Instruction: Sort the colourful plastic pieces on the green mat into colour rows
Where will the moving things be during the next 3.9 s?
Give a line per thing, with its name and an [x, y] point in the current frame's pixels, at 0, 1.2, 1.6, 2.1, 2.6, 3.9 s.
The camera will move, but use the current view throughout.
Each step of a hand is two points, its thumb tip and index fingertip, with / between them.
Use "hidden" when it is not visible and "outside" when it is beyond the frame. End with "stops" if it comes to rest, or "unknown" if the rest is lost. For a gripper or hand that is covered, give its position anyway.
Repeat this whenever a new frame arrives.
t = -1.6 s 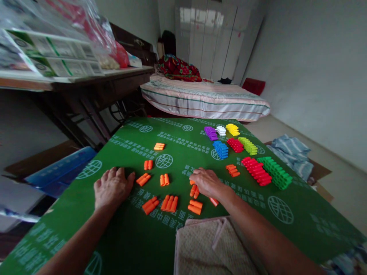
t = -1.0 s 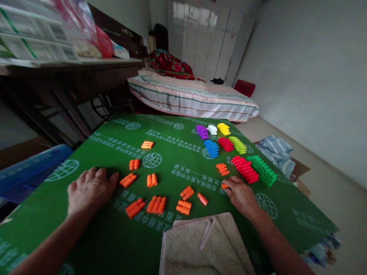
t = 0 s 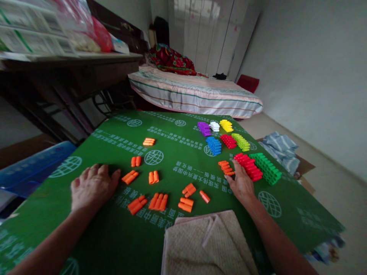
single orange plastic peg: [205, 196] [201, 203] [233, 181] [232, 177] stops
orange two-tube plastic piece: [189, 190] [189, 190] [189, 190] [189, 190] [188, 191] [234, 179]
right hand: [228, 174]/[233, 159] [201, 208]/[198, 207] [231, 183]/[233, 175] [230, 178]/[235, 169] [194, 195]/[186, 196] [234, 181]/[238, 171]

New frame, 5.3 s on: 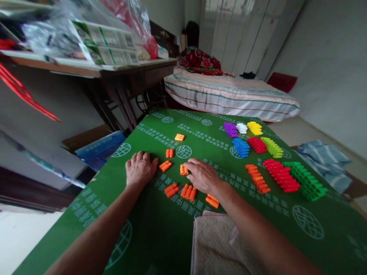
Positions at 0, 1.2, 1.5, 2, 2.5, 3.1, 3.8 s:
orange two-tube plastic piece: [184, 170] [229, 183] [273, 195] [269, 193] [270, 194] stops
orange two-tube plastic piece: [213, 201] [213, 201] [213, 201] [213, 201] [213, 201] [212, 201] [258, 164]
right hand: [189, 176]/[184, 171] [230, 189]/[226, 181] [272, 199]/[275, 189] [267, 196]/[273, 186] [266, 197]/[271, 188] [225, 208]/[205, 205] [258, 165]/[258, 162]

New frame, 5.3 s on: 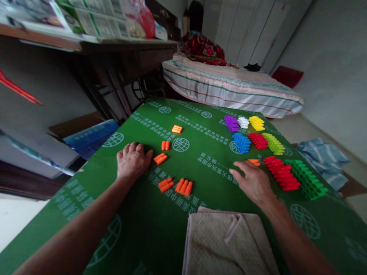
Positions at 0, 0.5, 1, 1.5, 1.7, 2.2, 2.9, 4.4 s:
orange two-tube plastic piece: [166, 184] [164, 187] [200, 176] [258, 171] [256, 168] stops
right hand: [233, 170]/[232, 165] [165, 194]/[169, 187] [201, 182]/[198, 171] [258, 173]/[260, 167] [256, 171]/[261, 160] [254, 171]/[262, 160] [255, 171]/[263, 161] [157, 165]/[158, 160]

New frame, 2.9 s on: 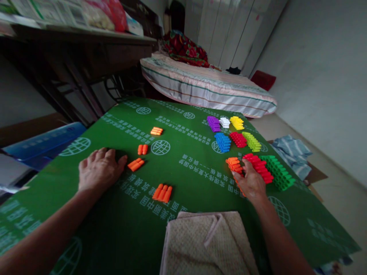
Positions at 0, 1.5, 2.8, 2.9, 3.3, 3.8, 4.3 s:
orange two-tube plastic piece: [136, 164] [129, 166] [243, 176] stops
right hand: [236, 171]/[242, 160] [131, 174]/[134, 168] [241, 179]/[247, 167] [241, 179]/[247, 167] [241, 179]/[246, 167] [247, 176]/[254, 167] [200, 199]/[196, 189]

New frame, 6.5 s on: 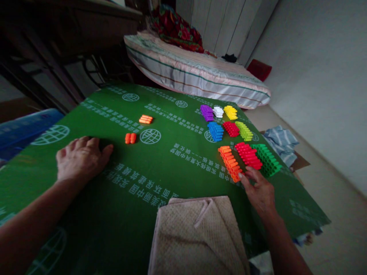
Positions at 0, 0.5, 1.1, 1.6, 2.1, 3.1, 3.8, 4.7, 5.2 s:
orange three-tube plastic piece: [146, 119] [146, 119] [146, 119] [139, 122] [170, 134] [232, 157] [231, 157] [226, 161] hidden
left hand: [112, 145]/[100, 144] [112, 145]/[101, 144] [107, 150]/[98, 146] [105, 152]/[97, 146] [105, 146]/[96, 144] [110, 145]/[99, 143] [110, 145]/[100, 145] [107, 150]/[99, 145] [107, 147]/[98, 144]
right hand: [241, 175]/[244, 168] [248, 171]/[248, 169] [166, 166]/[163, 163] [132, 125]/[138, 120] [144, 136]/[142, 136] [230, 160]/[231, 154] [231, 159]/[231, 154] [136, 156]/[133, 149] [132, 155]/[125, 152]

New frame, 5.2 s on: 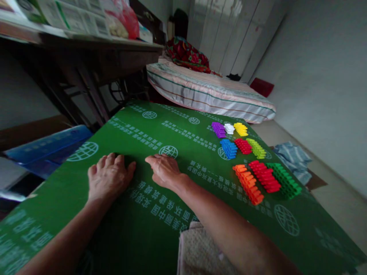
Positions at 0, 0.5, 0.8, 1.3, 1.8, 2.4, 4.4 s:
short orange two-tube plastic piece: [150, 159] [179, 178] [186, 187] [262, 184] [257, 186] [257, 187] [269, 195]
right hand: [156, 171]/[150, 167] [179, 185]/[180, 182] [192, 193]/[185, 191] [264, 192]/[258, 177] [258, 191]/[256, 175] [255, 190]/[255, 176] [237, 243]/[228, 248]

